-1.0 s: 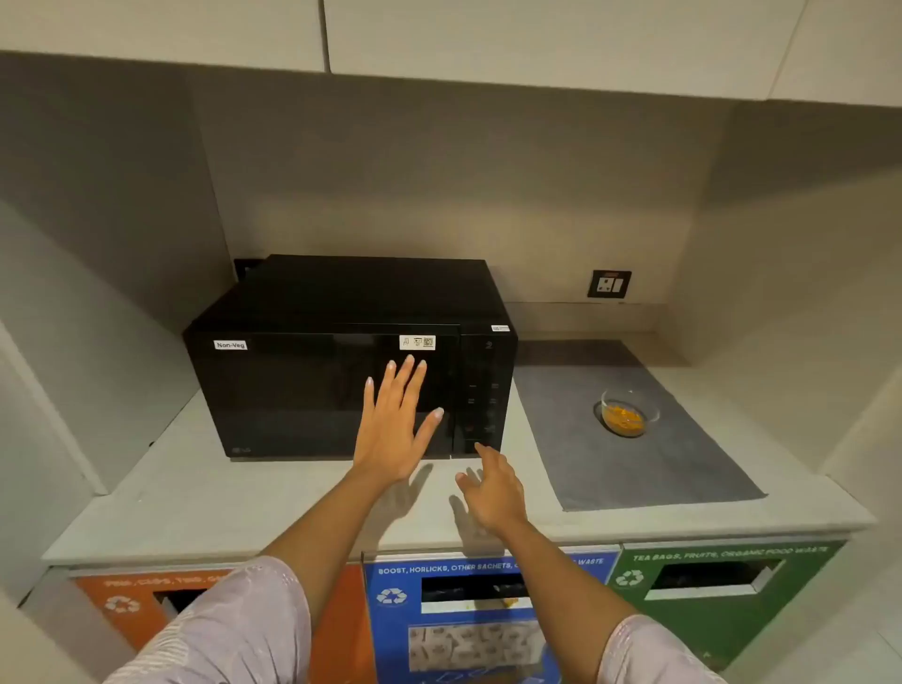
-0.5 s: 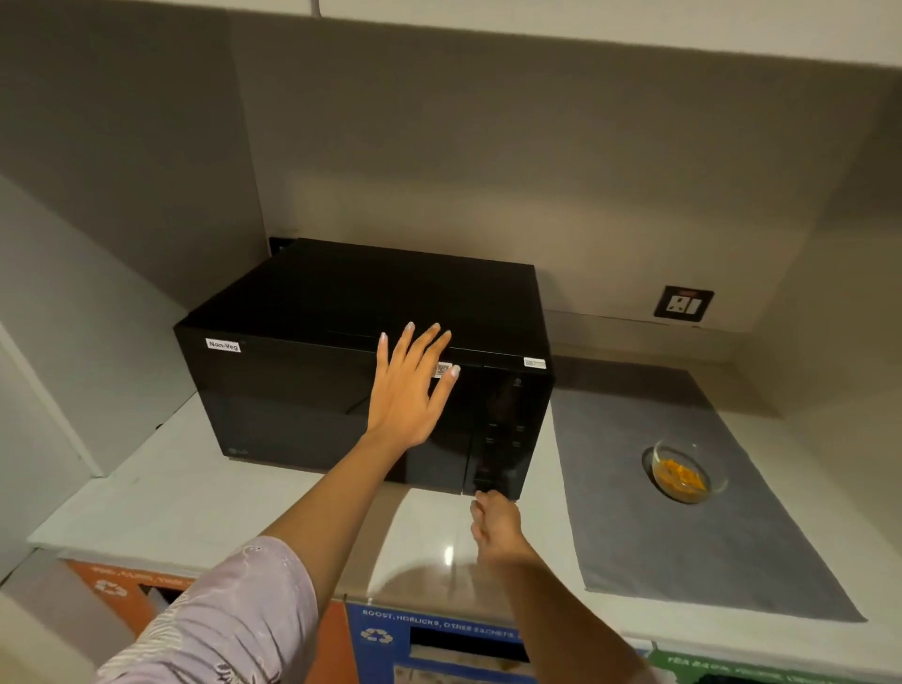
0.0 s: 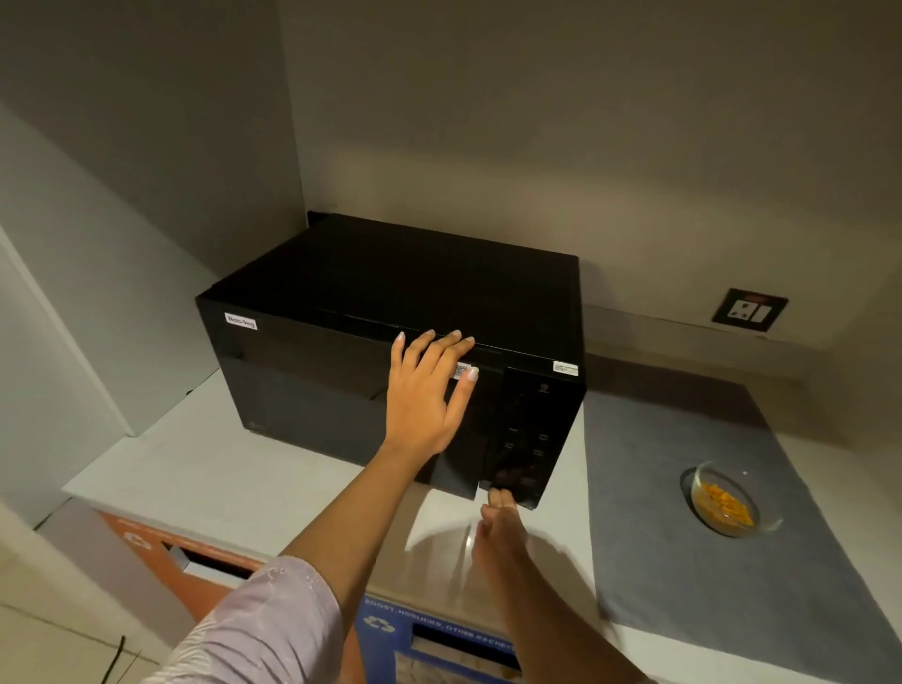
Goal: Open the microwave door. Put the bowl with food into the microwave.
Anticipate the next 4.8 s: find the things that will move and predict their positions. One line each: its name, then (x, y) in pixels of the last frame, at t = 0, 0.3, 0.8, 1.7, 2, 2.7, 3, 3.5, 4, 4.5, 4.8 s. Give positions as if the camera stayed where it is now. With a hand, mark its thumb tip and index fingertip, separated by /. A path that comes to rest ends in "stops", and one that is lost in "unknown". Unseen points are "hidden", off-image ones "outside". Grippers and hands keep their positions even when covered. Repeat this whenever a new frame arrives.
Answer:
black microwave door: (352, 398) (331, 422) (219, 512) (82, 493) (101, 474) stops
glass bowl with orange food: (731, 501) (731, 501) (731, 501) (731, 501) (731, 501) (731, 501) (724, 501) (715, 501) (664, 521) (537, 546) (428, 533)
left hand: (467, 366)/(468, 342) (420, 395)/(441, 393) (270, 458)/(226, 357) (143, 458)/(125, 381) (250, 492)/(239, 432) (637, 526)/(630, 486) (724, 516)/(705, 475) (715, 529)/(708, 492) (672, 550)/(661, 507) (531, 570)/(521, 514) (405, 575)/(392, 513)
right hand: (486, 511)/(491, 492) (466, 494)/(438, 496) (237, 452)/(219, 434) (109, 475)/(123, 454) (259, 469)/(279, 421) (684, 520)/(694, 497) (760, 531)/(770, 510) (751, 515)/(757, 510) (700, 533)/(698, 528) (569, 551)/(561, 565) (454, 544)/(456, 528)

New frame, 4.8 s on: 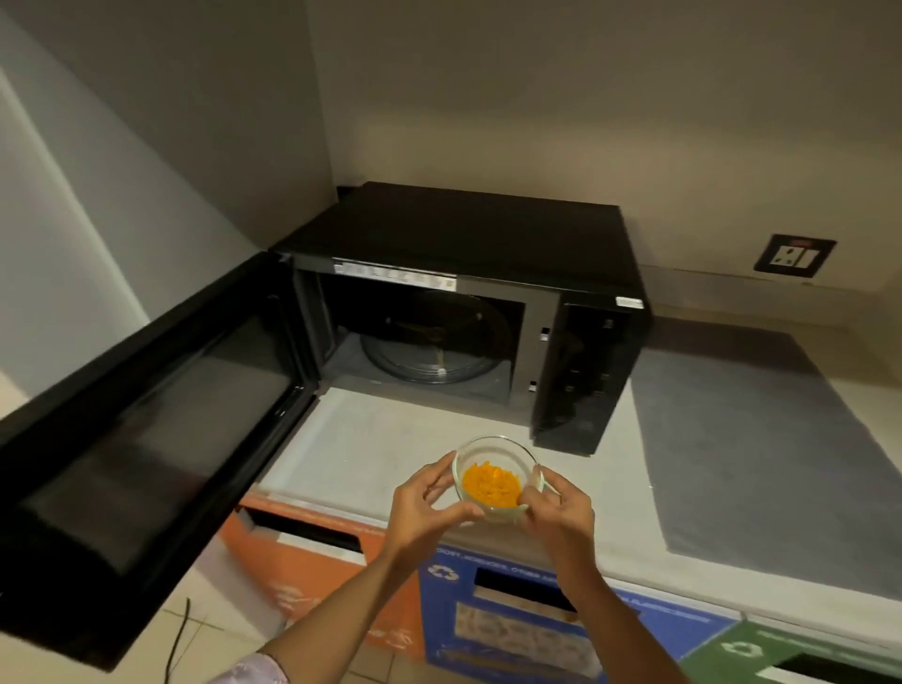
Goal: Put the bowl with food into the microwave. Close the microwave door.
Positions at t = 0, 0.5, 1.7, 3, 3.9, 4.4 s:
black microwave door: (158, 444) (158, 444) (158, 444) (195, 447) (414, 390) (418, 362)
glass bowl with orange food: (495, 478) (427, 356) (430, 318) (378, 302) hidden hidden
left hand: (483, 511)/(463, 456) (412, 374)/(396, 338) (422, 332)/(411, 313) (157, 404)/(76, 354) (396, 345)/(398, 300) (435, 326)/(424, 272)
right hand: (523, 485)/(523, 470) (449, 360)/(441, 356) (451, 315)/(455, 310) (172, 334)/(154, 308) (421, 328)/(400, 294) (498, 318)/(471, 265)

